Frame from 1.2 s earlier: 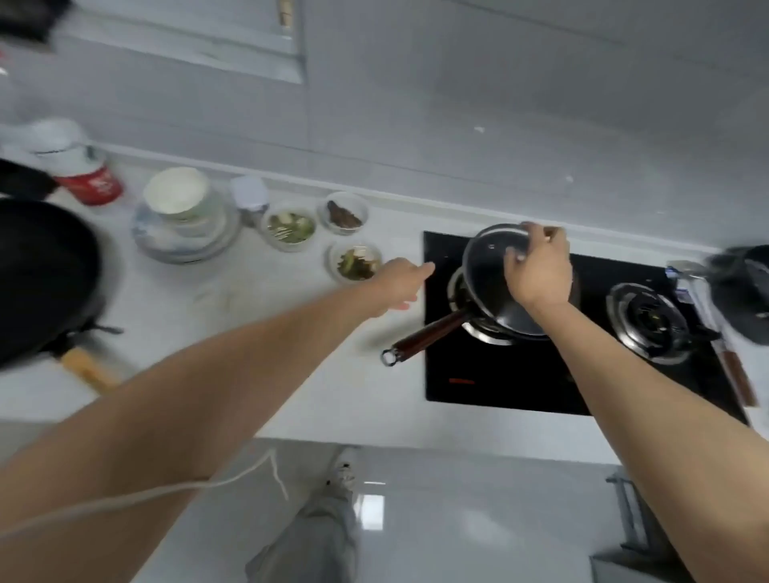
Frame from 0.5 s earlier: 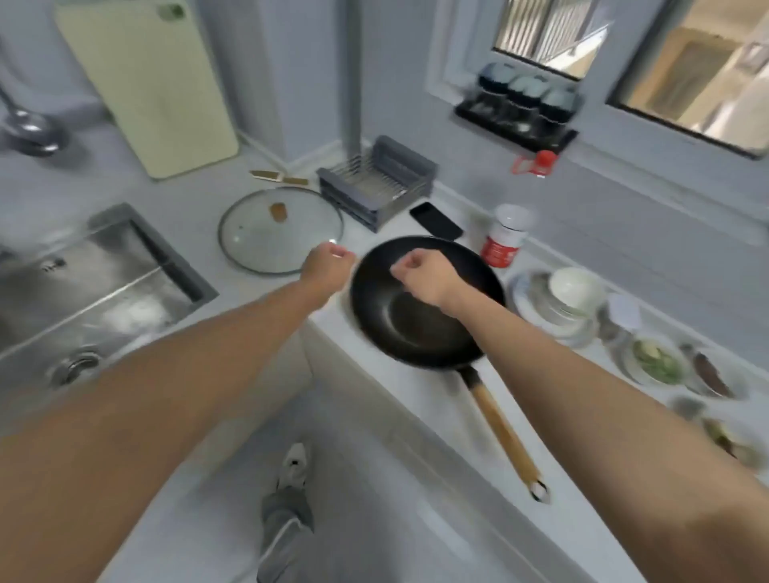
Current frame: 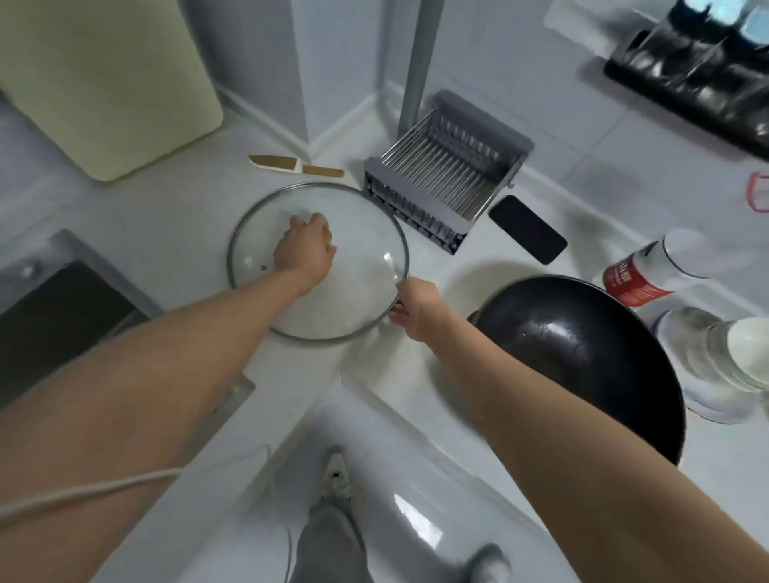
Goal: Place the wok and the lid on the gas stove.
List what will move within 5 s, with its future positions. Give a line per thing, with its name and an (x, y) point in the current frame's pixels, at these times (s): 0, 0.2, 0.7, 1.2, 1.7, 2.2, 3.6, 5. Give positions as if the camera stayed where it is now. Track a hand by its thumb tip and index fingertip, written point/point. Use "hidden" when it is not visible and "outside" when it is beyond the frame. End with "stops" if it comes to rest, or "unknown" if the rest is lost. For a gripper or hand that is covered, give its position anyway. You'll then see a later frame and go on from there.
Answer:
black wok with wooden handle: (577, 367) (577, 367) (577, 367) (577, 367) (577, 367) (582, 405) hidden outside
large glass lid with wooden knob: (318, 261) (310, 259) (532, 375) (631, 422) (651, 439) (721, 499) hidden outside
left hand: (335, 249)/(322, 233) (319, 245)/(304, 233) (536, 322)/(518, 293) (629, 379)/(608, 352) (636, 397)/(622, 357) (712, 567)/outside unknown
right hand: (400, 295)/(391, 288) (393, 299)/(385, 291) (613, 376)/(619, 381) (685, 440)/(693, 445) (697, 482)/(680, 482) outside unknown

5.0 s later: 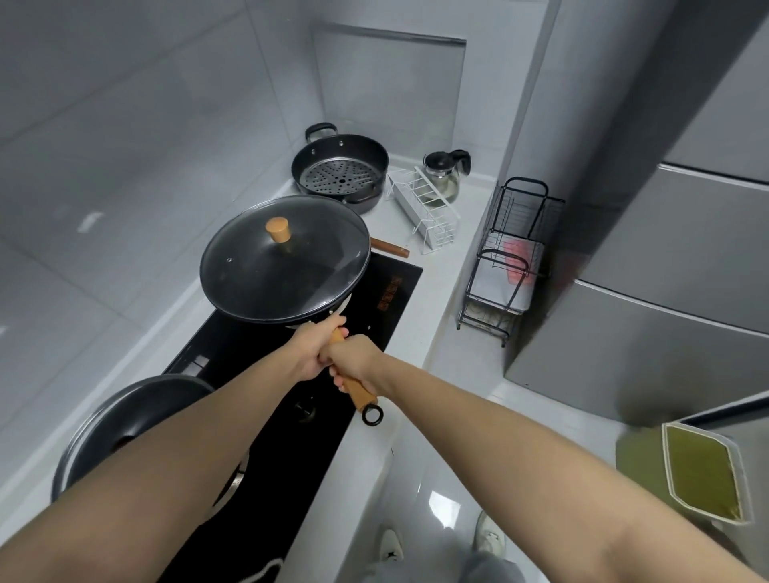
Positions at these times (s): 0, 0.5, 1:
black wok with wooden handle: (286, 266) (272, 276) (281, 355)
large glass lid with wooden knob: (285, 256) (269, 267) (277, 340)
left hand: (347, 318)/(343, 329) (311, 337)/(311, 347) (268, 447)/(244, 423)
right hand: (326, 361)/(329, 363) (288, 370)/(281, 394) (390, 468)/(395, 487)

